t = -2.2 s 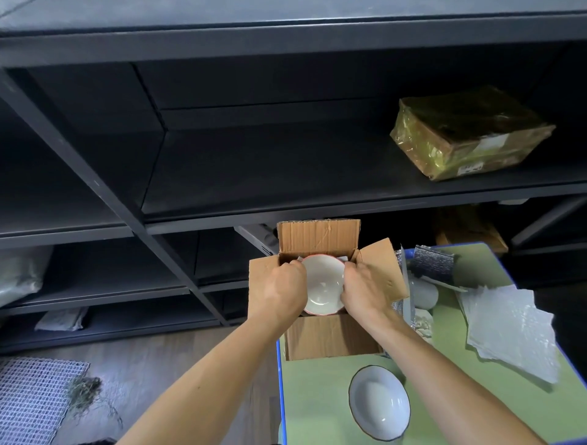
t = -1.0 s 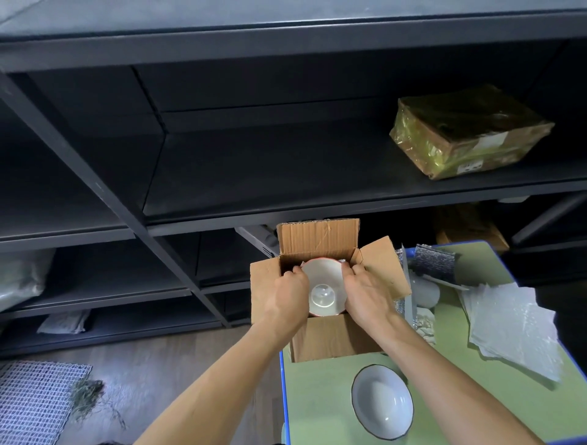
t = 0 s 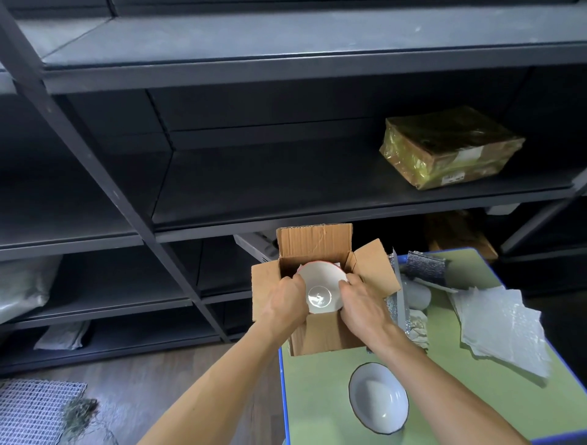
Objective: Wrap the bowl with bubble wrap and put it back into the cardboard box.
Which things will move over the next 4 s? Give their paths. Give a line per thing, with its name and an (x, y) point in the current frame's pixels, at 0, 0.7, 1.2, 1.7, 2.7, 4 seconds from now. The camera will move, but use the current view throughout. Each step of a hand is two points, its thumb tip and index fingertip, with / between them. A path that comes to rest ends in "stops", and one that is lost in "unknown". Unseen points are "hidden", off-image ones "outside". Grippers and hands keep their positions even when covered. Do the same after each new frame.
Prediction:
bubble wrap sheet: (506, 328) (506, 328) (506, 328) (506, 328) (511, 327) (435, 344)
left hand: (306, 287)/(302, 274) (328, 308)/(329, 299) (413, 348)/(410, 345) (486, 353)/(475, 340) (474, 325)/(472, 325) (383, 375)/(385, 361)
right hand: (357, 300)/(345, 290) (375, 321)/(356, 304) (446, 354)/(428, 337) (561, 393)/(541, 370) (547, 365)/(551, 359) (459, 334)/(476, 338)

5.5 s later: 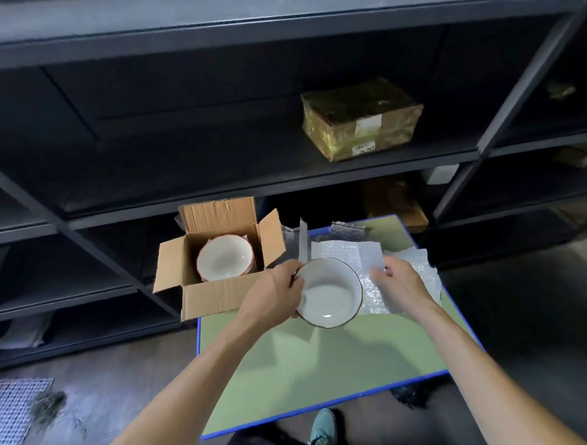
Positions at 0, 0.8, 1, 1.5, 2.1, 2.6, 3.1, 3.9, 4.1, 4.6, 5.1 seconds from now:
white bowl with brown rim: (327, 292) (322, 273) (326, 271) (306, 260) (223, 253) (219, 250) (226, 256) stops
bubble wrap sheet: (362, 271) (335, 304) (338, 306) (317, 296) (221, 285) (210, 279) (214, 276) hidden hidden hidden hidden
left hand: (298, 277)/(306, 278) (292, 268)/(297, 271) (298, 266)/(301, 269) (279, 253)/(282, 266) (186, 245)/(196, 259) (186, 241)/(174, 262) (200, 243)/(200, 253) (205, 253)/(203, 243) (202, 253)/(201, 245) (200, 245)/(206, 238) (202, 249)/(205, 239)
right hand: (376, 272)/(377, 278) (350, 245)/(326, 255) (340, 266)/(332, 258) (321, 256)/(317, 250) (237, 241)/(243, 251) (234, 243)/(237, 237) (246, 248)/(248, 252) (248, 260)/(243, 236) (249, 257)/(243, 234) stops

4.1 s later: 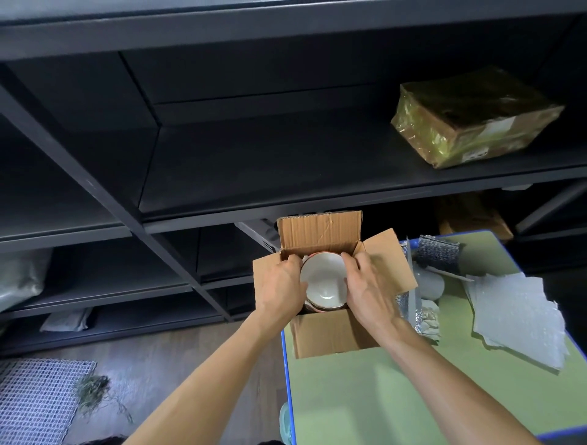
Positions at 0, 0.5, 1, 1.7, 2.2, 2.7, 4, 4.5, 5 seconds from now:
left hand: (302, 275)/(300, 265) (302, 266)/(307, 257) (304, 271)/(305, 258) (312, 291)/(315, 273) (400, 294)/(394, 300) (505, 325)/(497, 319) (473, 324)/(477, 323) (454, 327)/(453, 315) (488, 293)/(478, 294)
right hand: (358, 283)/(348, 255) (360, 282)/(349, 257) (360, 281)/(348, 258) (359, 298)/(353, 280) (419, 298)/(414, 290) (525, 338)/(514, 324) (541, 356)/(547, 352) (581, 351)/(567, 336) (574, 315)/(584, 322)

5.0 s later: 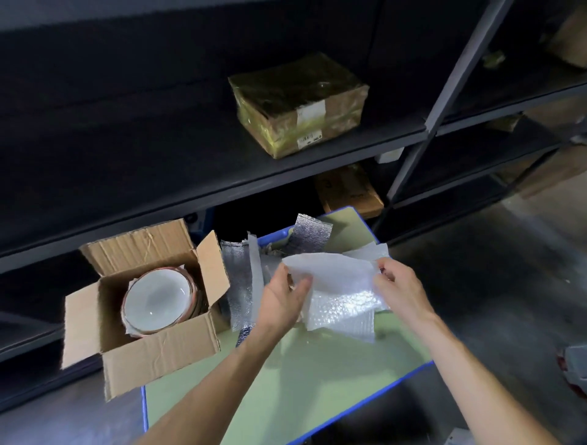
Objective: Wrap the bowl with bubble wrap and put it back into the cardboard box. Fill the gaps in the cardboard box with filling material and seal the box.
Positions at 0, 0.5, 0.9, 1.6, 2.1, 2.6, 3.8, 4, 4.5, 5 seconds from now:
bubble wrap sheet: (338, 288) (249, 262) (199, 263) (184, 271) (181, 290) (191, 293) (194, 293) (198, 290) stops
bubble wrap sheet: (353, 324) (353, 324) (353, 324) (353, 324) (353, 324) (353, 324) (353, 324) (353, 324) (353, 324) (352, 299)
left hand: (309, 276)/(303, 278) (203, 273)/(206, 268) (168, 274)/(141, 251) (190, 301)/(197, 297) (154, 282)/(160, 254) (173, 271)/(188, 265) (179, 274)/(190, 261) (179, 269)/(187, 266) (303, 298)/(303, 297) (325, 296)/(316, 283)
right hand: (377, 279)/(377, 285) (274, 251)/(266, 249) (235, 250)/(198, 269) (183, 268)/(176, 263) (177, 285)/(182, 281) (186, 288)/(188, 288) (192, 293)/(187, 287) (211, 285)/(210, 284) (319, 299)/(318, 299) (372, 319)/(382, 325)

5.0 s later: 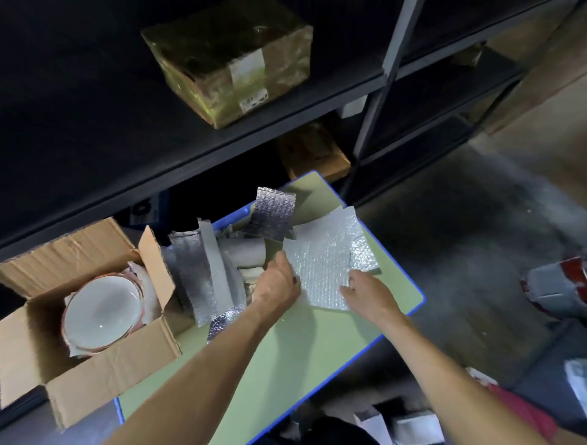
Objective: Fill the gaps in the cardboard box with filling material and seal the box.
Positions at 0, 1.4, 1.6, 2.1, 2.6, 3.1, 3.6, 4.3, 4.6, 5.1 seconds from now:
bubble wrap sheet: (320, 271) (231, 240) (189, 243) (120, 260) (138, 276) (120, 268) (133, 279) (140, 286) stops
left hand: (293, 272)/(283, 260) (159, 254)/(158, 249) (124, 273)/(128, 262) (127, 295)/(132, 282) (116, 295)/(123, 276) (118, 301)/(135, 285) (125, 297)/(129, 300) (118, 299)/(119, 284) (120, 307)/(125, 318) (118, 308)/(124, 312)
right hand: (344, 287)/(353, 291) (252, 217)/(232, 216) (213, 220)/(173, 223) (113, 225)/(60, 224) (113, 260)/(96, 267) (88, 256)/(82, 262) (121, 277)/(120, 279) (120, 280)/(137, 285) (116, 277)/(132, 277) (137, 295)/(135, 289)

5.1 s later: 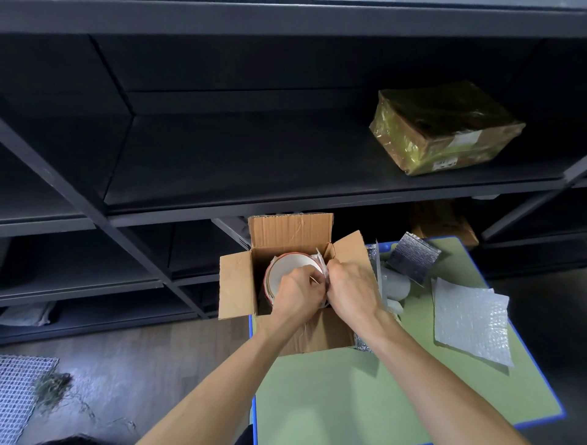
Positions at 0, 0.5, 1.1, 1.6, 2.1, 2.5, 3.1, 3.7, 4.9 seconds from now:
bubble wrap sheet: (471, 321) (471, 321) (471, 321) (471, 321) (471, 321) (474, 318) (467, 325) (466, 321) (463, 344)
left hand: (318, 284)/(324, 289) (334, 287)/(326, 289) (335, 285)/(324, 289) (403, 292)/(397, 297) (460, 326)/(450, 311) (445, 331)/(437, 325) (442, 328)/(443, 313) (426, 332)/(438, 331) (428, 362)/(429, 345)
right hand: (336, 280)/(334, 275) (346, 283)/(338, 272) (350, 275)/(340, 271) (402, 299)/(402, 303) (493, 341)/(484, 332) (496, 347)/(507, 334) (504, 346)/(499, 331) (488, 339)/(495, 326) (510, 326)/(497, 321)

